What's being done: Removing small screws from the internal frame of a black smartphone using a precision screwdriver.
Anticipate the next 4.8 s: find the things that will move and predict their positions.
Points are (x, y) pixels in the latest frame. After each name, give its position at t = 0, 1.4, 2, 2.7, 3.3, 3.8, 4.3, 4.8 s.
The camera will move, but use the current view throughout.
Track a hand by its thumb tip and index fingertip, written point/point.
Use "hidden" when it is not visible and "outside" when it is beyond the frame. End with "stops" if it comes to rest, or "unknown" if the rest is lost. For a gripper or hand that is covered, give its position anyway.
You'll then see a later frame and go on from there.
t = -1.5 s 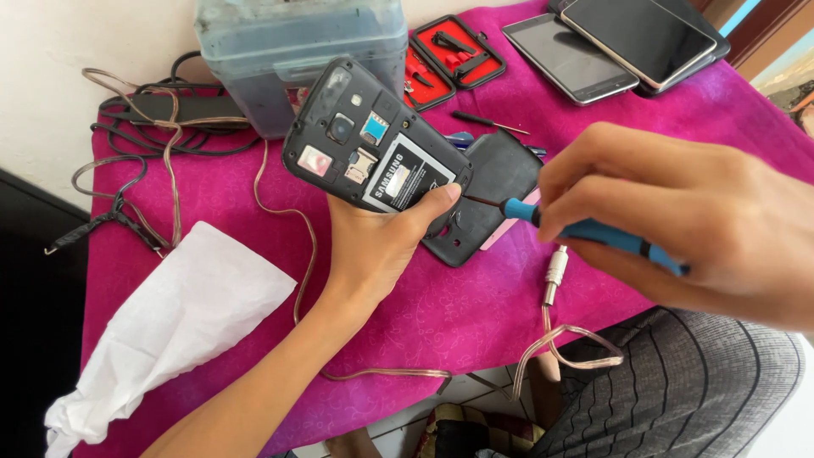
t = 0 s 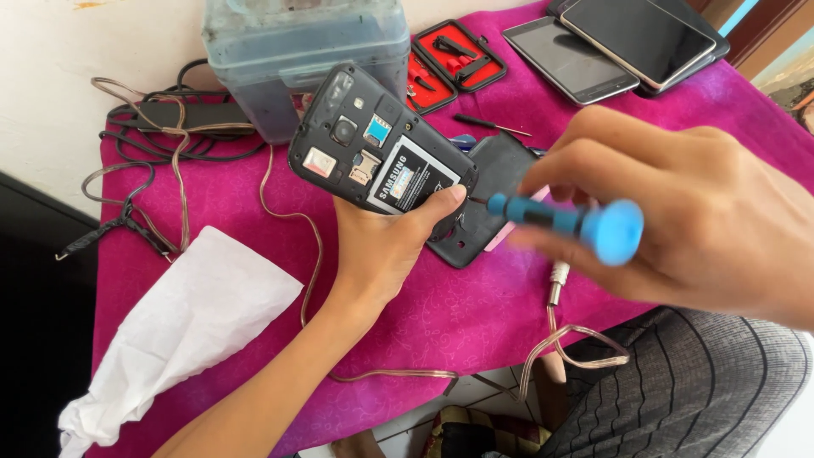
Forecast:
black Samsung smartphone with exposed battery: (380, 149) (362, 143) (361, 143) (362, 144) (363, 154) stops
blue precision screwdriver: (560, 219) (567, 191) (568, 198) (618, 168) (786, 126) (779, 137) (776, 136) (771, 134)
left hand: (459, 187)/(435, 159) (445, 180)/(409, 154) (445, 177)/(408, 156) (444, 177)/(412, 155) (449, 183)/(407, 151) (448, 187)/(394, 132) (451, 187)/(408, 147) (452, 188)/(399, 136)
right hand: (511, 277)/(523, 191) (551, 226)/(553, 145) (551, 219)/(562, 179) (586, 175)/(562, 146) (799, 104)/(751, 123) (793, 117)/(745, 135) (781, 117)/(761, 133) (668, 170)/(733, 137)

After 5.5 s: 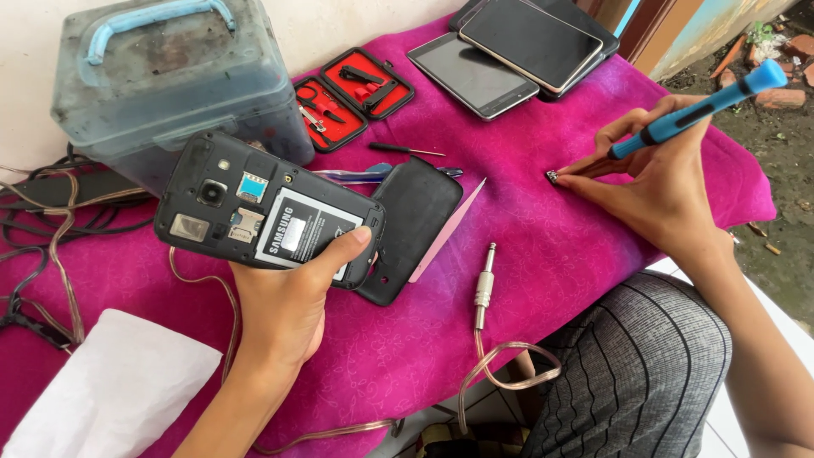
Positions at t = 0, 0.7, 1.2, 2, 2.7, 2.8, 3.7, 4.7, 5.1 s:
black Samsung smartphone with exposed battery: (270, 210) (272, 203) (283, 199) (284, 201) (288, 201) (288, 202) (288, 203) (297, 200) (303, 201)
blue precision screwdriver: (674, 123) (583, 121) (493, 245) (495, 251) (490, 244) (488, 267) (480, 276) (478, 269) (481, 288)
left hand: (363, 229)/(311, 198) (358, 221)/(316, 195) (365, 220)/(341, 210) (365, 222)/(340, 211) (368, 224)/(345, 214) (367, 224)/(342, 218) (367, 225)/(342, 222) (304, 198)/(327, 188) (323, 202)/(335, 190)
right hand: (562, 187)/(646, 134) (555, 139)/(558, 119) (448, 268)/(439, 239) (450, 272)/(445, 247) (438, 267)/(439, 228) (434, 286)/(427, 247) (450, 286)/(430, 293) (472, 313)/(465, 252) (480, 336)/(462, 288)

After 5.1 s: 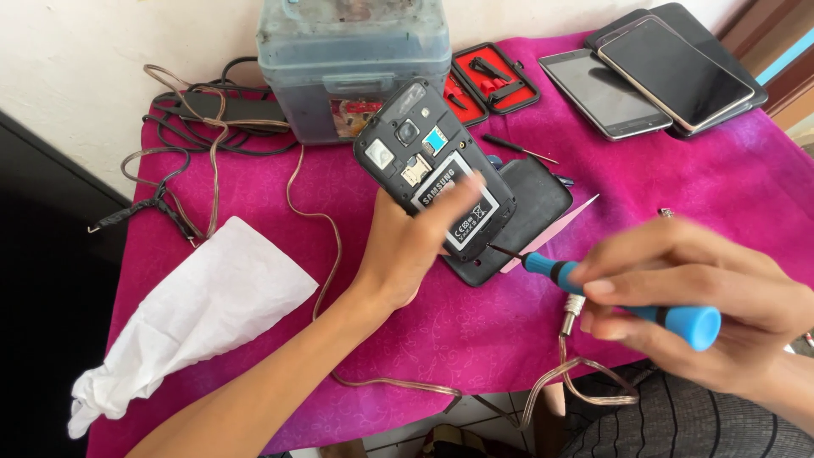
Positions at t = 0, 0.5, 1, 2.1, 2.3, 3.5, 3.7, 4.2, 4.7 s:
blue precision screwdriver: (608, 289) (618, 285) (614, 282) (613, 281) (618, 271) (613, 274) (610, 283) (609, 282) (654, 257)
left hand: (458, 172)/(462, 166) (491, 214)/(479, 187) (489, 211)/(479, 187) (490, 211)/(474, 180) (490, 210)/(476, 190) (490, 208)/(474, 182) stops
right hand: (592, 334)/(589, 283) (620, 341)/(609, 287) (631, 336)/(648, 270) (652, 319)/(671, 290) (673, 302)/(702, 235) (685, 320)/(699, 242) (630, 334)/(657, 296) (590, 321)/(614, 264) (647, 270)/(661, 230)

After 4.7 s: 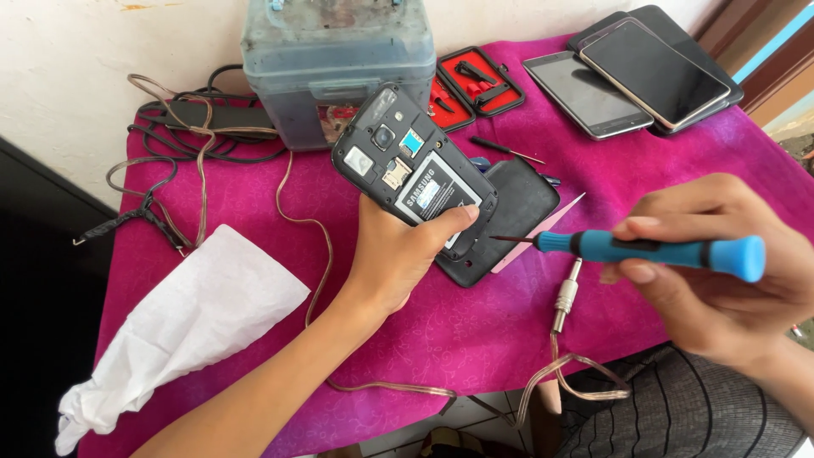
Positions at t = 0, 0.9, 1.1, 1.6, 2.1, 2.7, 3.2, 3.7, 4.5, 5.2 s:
blue precision screwdriver: (632, 249) (610, 245) (613, 245) (610, 247) (615, 246) (614, 248) (611, 250) (606, 250) (636, 235) (614, 244)
right hand: (626, 262)/(638, 222) (613, 248)/(624, 229) (616, 248)/(627, 228) (615, 252)/(623, 231) (622, 249)/(634, 229) (619, 256)/(630, 237) (614, 255)/(621, 235) (588, 264)/(611, 233) (630, 242)/(653, 214) (609, 253)/(631, 235)

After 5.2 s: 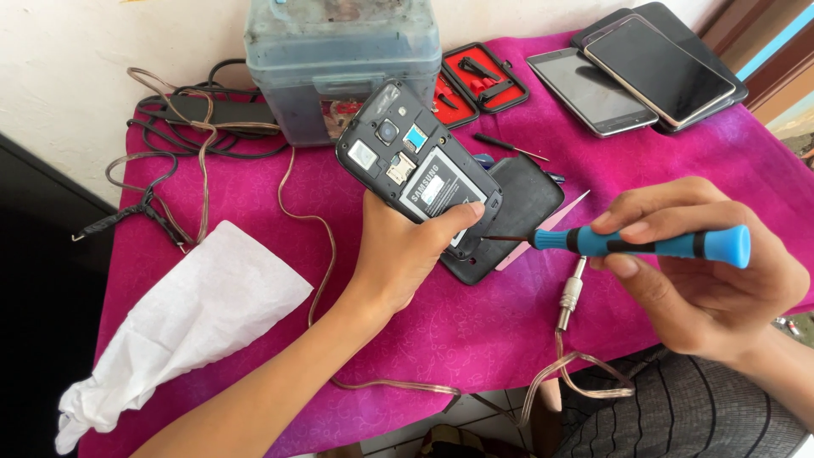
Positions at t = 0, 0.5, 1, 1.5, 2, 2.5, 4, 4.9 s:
blue precision screwdriver: (622, 242) (626, 244) (623, 244) (643, 240) outside outside (805, 169) outside
right hand: (617, 250)/(639, 232) (617, 254)/(643, 234) (612, 254)/(635, 235) (635, 252)/(659, 233) outside outside (702, 196)/(749, 176) (697, 203)/(811, 163)

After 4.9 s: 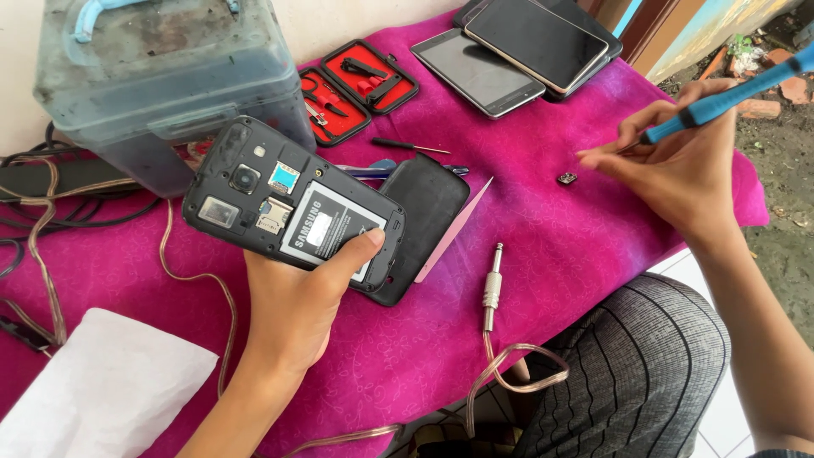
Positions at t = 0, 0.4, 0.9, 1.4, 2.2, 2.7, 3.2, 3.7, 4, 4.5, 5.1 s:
black Samsung smartphone with exposed battery: (294, 204) (297, 197) (291, 190) (288, 191) (288, 190) (293, 189) (298, 192) (292, 192) (276, 197) (284, 194) (288, 189)
blue precision screwdriver: (706, 109) (595, 121) (506, 284) (499, 286) (492, 311) (482, 295) (472, 306) (460, 316) (469, 274) (452, 297) (404, 312)
left hand: (378, 229)/(346, 201) (372, 225)/(342, 198) (358, 205)/(337, 210) (354, 206)/(344, 186) (353, 208)/(342, 190) (358, 208)/(354, 201) (360, 216)/(354, 227) (357, 213)/(354, 213) (333, 209)/(331, 201) (345, 212)/(340, 209) (348, 211)/(344, 210)
right hand: (593, 168)/(678, 113) (611, 104)/(580, 112) (466, 303)/(457, 272) (456, 307)/(451, 271) (435, 315)/(427, 286) (467, 317)/(469, 316) (462, 346)/(440, 317) (509, 397)/(454, 334) (485, 273)/(462, 258) (475, 337)/(443, 307) (440, 351)/(418, 308)

